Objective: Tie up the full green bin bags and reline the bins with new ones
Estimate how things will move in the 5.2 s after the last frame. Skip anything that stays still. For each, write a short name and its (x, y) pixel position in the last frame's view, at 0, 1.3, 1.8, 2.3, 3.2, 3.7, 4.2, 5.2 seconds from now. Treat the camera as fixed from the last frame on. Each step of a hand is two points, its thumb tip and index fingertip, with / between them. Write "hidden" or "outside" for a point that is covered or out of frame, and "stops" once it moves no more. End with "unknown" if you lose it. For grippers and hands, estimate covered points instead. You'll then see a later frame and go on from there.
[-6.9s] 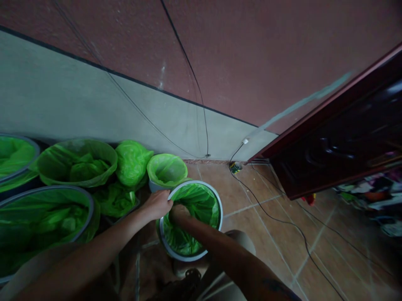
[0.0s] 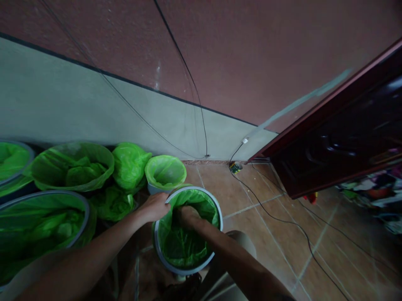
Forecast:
blue bin with grey rim and green liner: (188, 230) (169, 242) (166, 245) (175, 248) (174, 245) (174, 244) (173, 246) (169, 231)
left hand: (168, 205)/(170, 207) (154, 229)/(156, 216) (144, 236)/(140, 236) (153, 238)/(152, 235) (162, 227)/(162, 226) (174, 228)/(178, 212) (174, 228)/(174, 232) (173, 260)/(174, 254)
right hand: (172, 213)/(174, 214) (184, 226)/(184, 223) unknown

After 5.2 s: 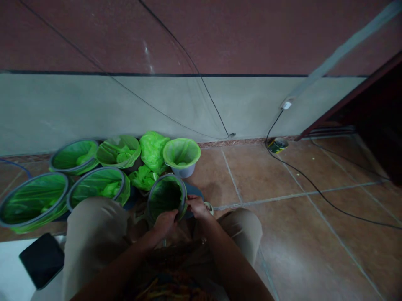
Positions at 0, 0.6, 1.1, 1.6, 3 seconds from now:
blue bin with grey rim and green liner: (173, 200) (170, 208) (170, 216) stops
left hand: (174, 222)/(177, 218) (180, 215)/(181, 212) (176, 197)/(174, 201) (177, 198)/(175, 201) (180, 199)/(178, 201)
right hand: (183, 202)/(185, 198) (179, 202)/(180, 203) (179, 210)/(180, 210) (181, 210)/(182, 210) (182, 197)/(180, 199)

